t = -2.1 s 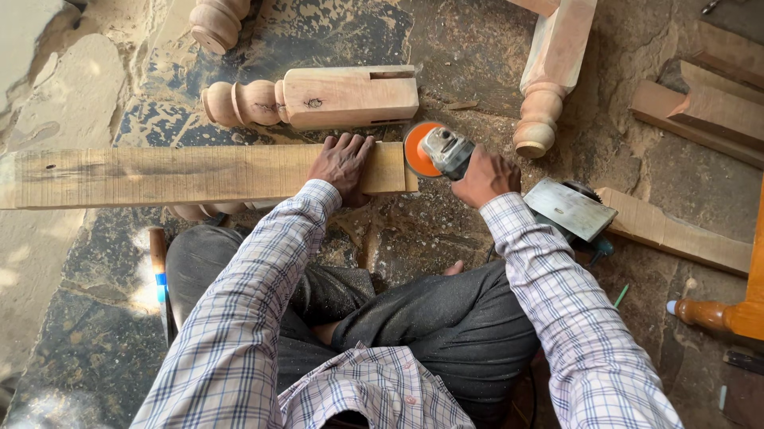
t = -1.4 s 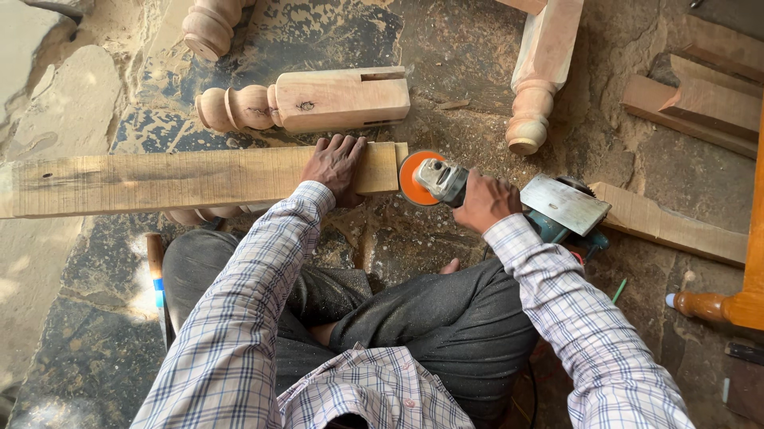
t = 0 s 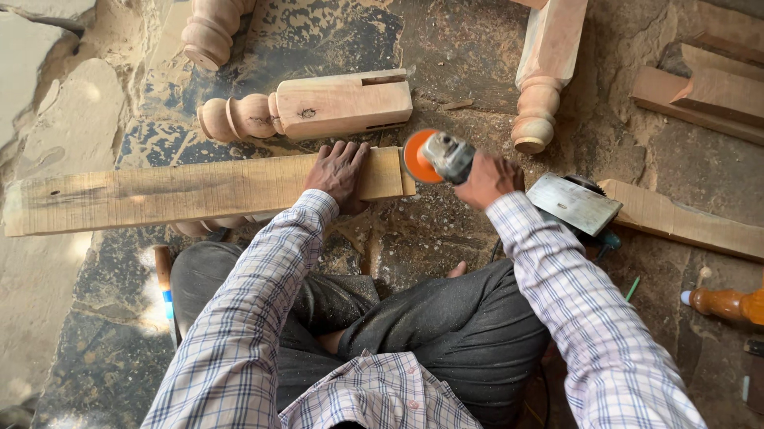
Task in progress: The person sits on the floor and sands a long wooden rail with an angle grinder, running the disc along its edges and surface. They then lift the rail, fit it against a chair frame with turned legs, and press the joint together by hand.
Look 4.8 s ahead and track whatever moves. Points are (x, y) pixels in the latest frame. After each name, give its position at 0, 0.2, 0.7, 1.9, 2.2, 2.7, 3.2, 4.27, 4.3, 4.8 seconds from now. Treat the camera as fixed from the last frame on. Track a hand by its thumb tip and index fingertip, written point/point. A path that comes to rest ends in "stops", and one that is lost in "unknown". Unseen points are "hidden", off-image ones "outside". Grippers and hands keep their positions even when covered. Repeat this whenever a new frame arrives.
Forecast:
long wooden rail: (212, 188) (212, 189) (211, 191) (212, 192) (211, 193) (216, 194) (212, 197) (221, 202) stops
angle grinder with orange disc: (448, 157) (450, 187) (441, 170) (447, 157) (444, 154) (439, 145) (443, 211) (436, 161) (439, 162) (439, 167)
left hand: (363, 207)/(361, 141) (362, 201)/(362, 139) (360, 211)/(358, 143) (362, 211)/(358, 144) (360, 207)/(360, 143) (362, 209)/(357, 144) (359, 212)/(356, 148) (358, 215)/(353, 153) stops
right hand: (461, 186)/(479, 163) (467, 215)/(484, 192) (458, 199)/(474, 175) (457, 185)/(477, 161) (456, 183)/(476, 157) (447, 178)/(468, 152) (468, 236)/(479, 197) (455, 193)/(468, 169) (457, 193)/(470, 170) (453, 197)/(470, 176)

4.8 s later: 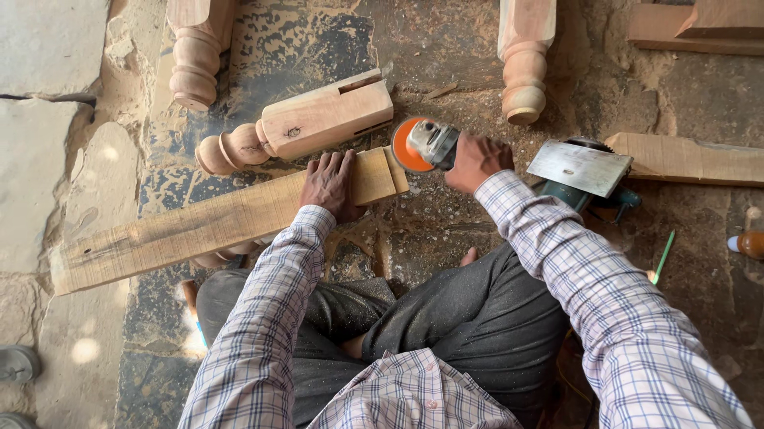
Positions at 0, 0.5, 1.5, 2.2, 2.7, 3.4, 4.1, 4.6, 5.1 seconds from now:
long wooden rail: (232, 220) (229, 223) (247, 215) (245, 184) (227, 242) (236, 237) (226, 242) (217, 245) (213, 244)
angle grinder with orange disc: (434, 144) (433, 163) (484, 145) (495, 137) (490, 139) (411, 178) (400, 143) (407, 127) (428, 174)
left hand: (362, 209)/(348, 151) (364, 210)/(348, 152) (363, 218)/(371, 158) (362, 151)/(333, 154) (350, 157)/(335, 150) (341, 172)/(327, 164) (347, 171)/(334, 167) (351, 167)/(336, 164) (351, 164)/(335, 159)
right hand: (454, 172)/(468, 147) (456, 190)/(468, 164) (487, 176)/(509, 159) (492, 176)/(520, 151) (490, 173)/(514, 148) (439, 200)/(446, 177) (424, 166)/(432, 145) (425, 155)/(440, 126) (454, 198)/(462, 170)

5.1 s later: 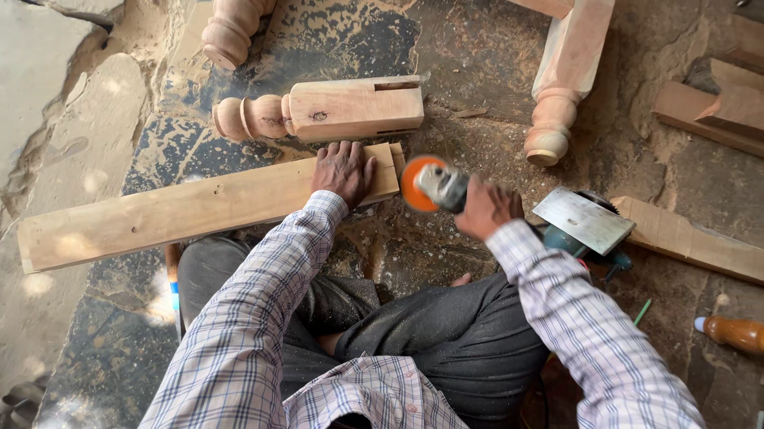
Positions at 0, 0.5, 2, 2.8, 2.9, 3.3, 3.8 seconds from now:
angle grinder with orange disc: (443, 187) (431, 136) (448, 173) (453, 190) (449, 186) (444, 174) (436, 134)
right hand: (462, 216)/(476, 192) (446, 167)/(461, 139) (458, 203)/(478, 179) (470, 218)/(486, 193) (465, 214)/(481, 189) (460, 203)/(478, 175) (447, 170)/(466, 142)

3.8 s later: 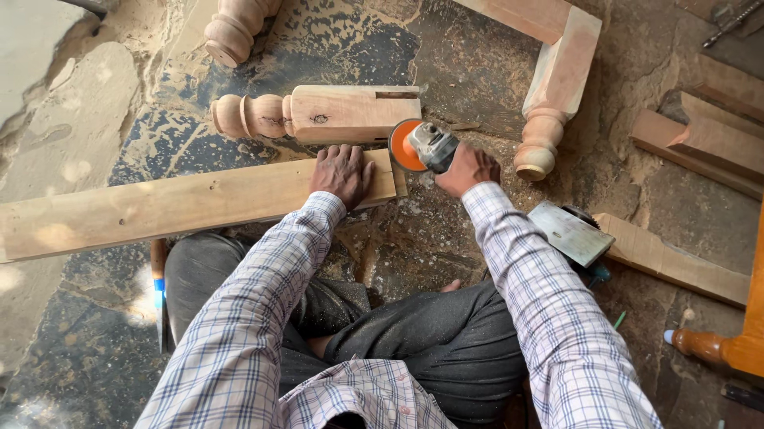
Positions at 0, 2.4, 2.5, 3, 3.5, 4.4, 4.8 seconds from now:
long wooden rail: (201, 204) hidden hidden (224, 177) (233, 180) (184, 198) (186, 202)
angle grinder with orange disc: (432, 147) outside outside outside hidden hidden outside
right hand: (441, 181)/(460, 156) outside outside outside (592, 360)/(614, 360) (401, 205)/(399, 208) (403, 221)/(406, 222)

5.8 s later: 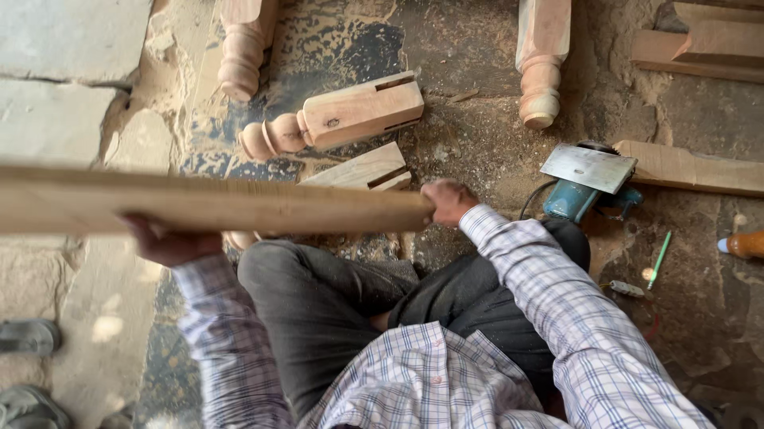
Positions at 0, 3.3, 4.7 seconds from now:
long wooden rail: (203, 205) (352, 81) (310, 95)
wooden club mallet: hidden outside (446, 235)
left hand: (117, 218)/(128, 185) outside (184, 22)/outside
right hand: (424, 220)/(425, 200) (546, 349)/(562, 340) (445, 264)/(446, 265)

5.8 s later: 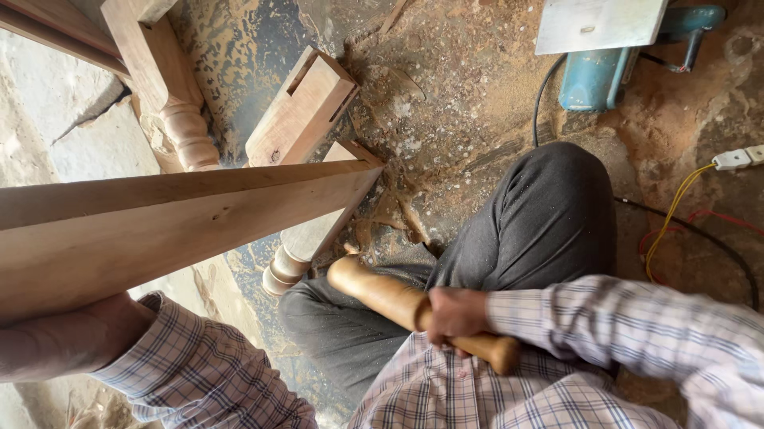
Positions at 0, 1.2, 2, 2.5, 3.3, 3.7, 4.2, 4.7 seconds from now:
long wooden rail: (179, 226) (169, 229) (170, 242) (167, 254) (168, 255) (164, 253) (151, 218) (151, 216)
wooden club mallet: (414, 310) (403, 275) stops
left hand: outside outside/(5, 268) outside outside outside outside outside outside
right hand: (437, 341)/(443, 335) (394, 191)/(378, 154) (377, 157)/(385, 164) (372, 157)/(382, 154) (371, 155)/(378, 158) (375, 162)/(379, 164) (391, 141)/(388, 145) (368, 157)/(359, 149)

